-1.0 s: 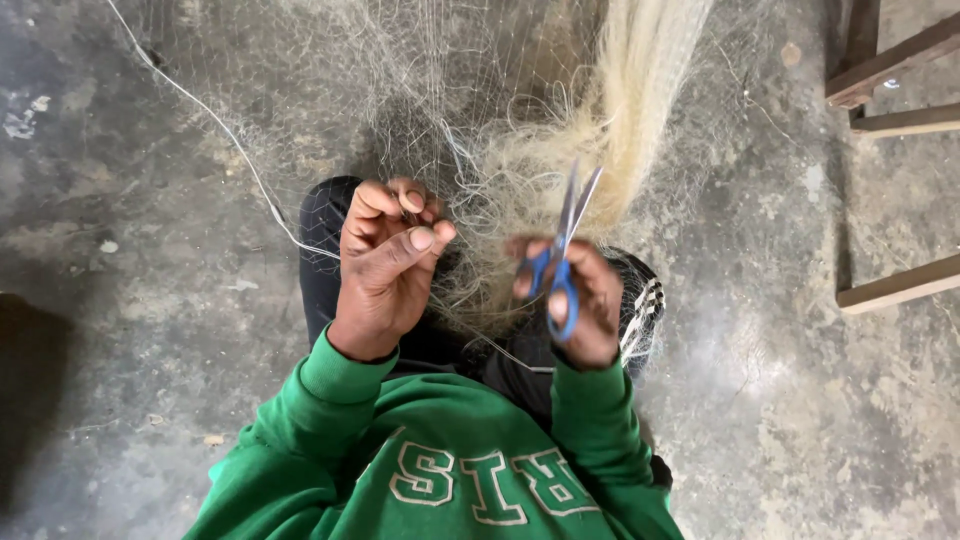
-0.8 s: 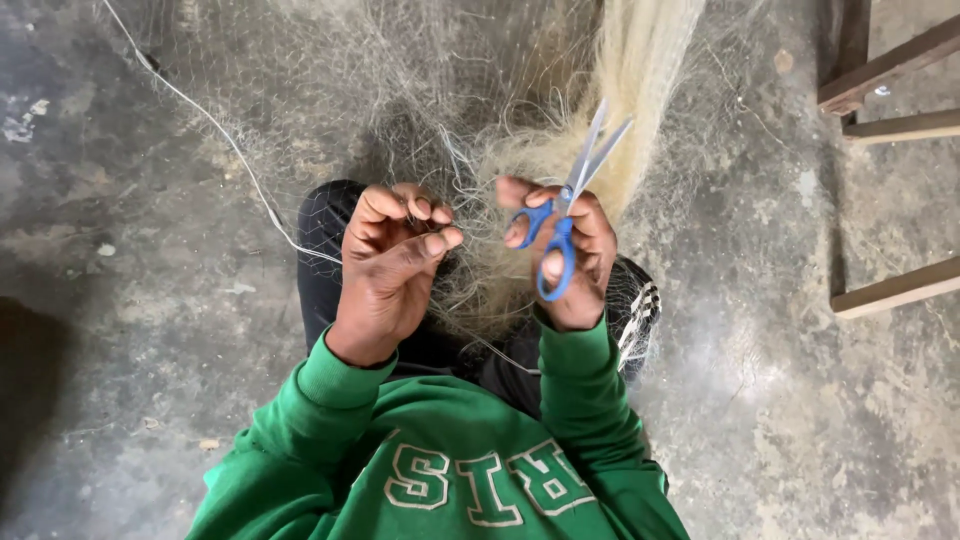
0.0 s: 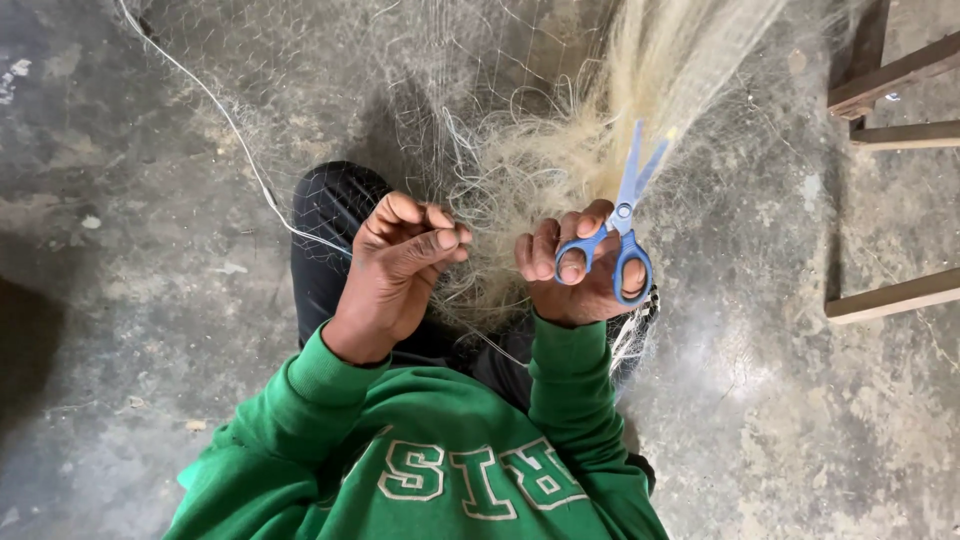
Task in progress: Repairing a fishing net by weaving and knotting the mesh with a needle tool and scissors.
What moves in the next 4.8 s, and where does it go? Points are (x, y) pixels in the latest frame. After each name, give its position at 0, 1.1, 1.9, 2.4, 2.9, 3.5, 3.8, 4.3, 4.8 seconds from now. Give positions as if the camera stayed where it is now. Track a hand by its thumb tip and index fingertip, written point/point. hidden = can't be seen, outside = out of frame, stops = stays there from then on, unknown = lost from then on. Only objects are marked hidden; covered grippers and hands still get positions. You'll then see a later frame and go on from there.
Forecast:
blue-handled scissors: (619, 224) (604, 241) (601, 248) (495, 301) (466, 271) (463, 268) (481, 263) (616, 253) (547, 259)
pale nylon fishing net: (555, 165) (553, 175) (547, 176) (534, 175) (527, 169) (526, 169) (526, 169) (530, 177) (534, 173)
left hand: (450, 236)/(416, 223) (444, 210)/(409, 211) (423, 213)/(400, 224) (411, 214)/(389, 229) (413, 216)/(386, 229) (410, 214)/(385, 229) (409, 216)/(385, 229) (408, 233)/(400, 230) (443, 243)/(419, 242)
right hand: (639, 278)/(590, 230) (599, 275)/(581, 252) (607, 296)/(589, 241) (506, 342)/(491, 296) (478, 303)/(466, 276) (473, 296)/(464, 271) (489, 306)/(478, 271) (601, 303)/(624, 246) (547, 311)/(533, 256)

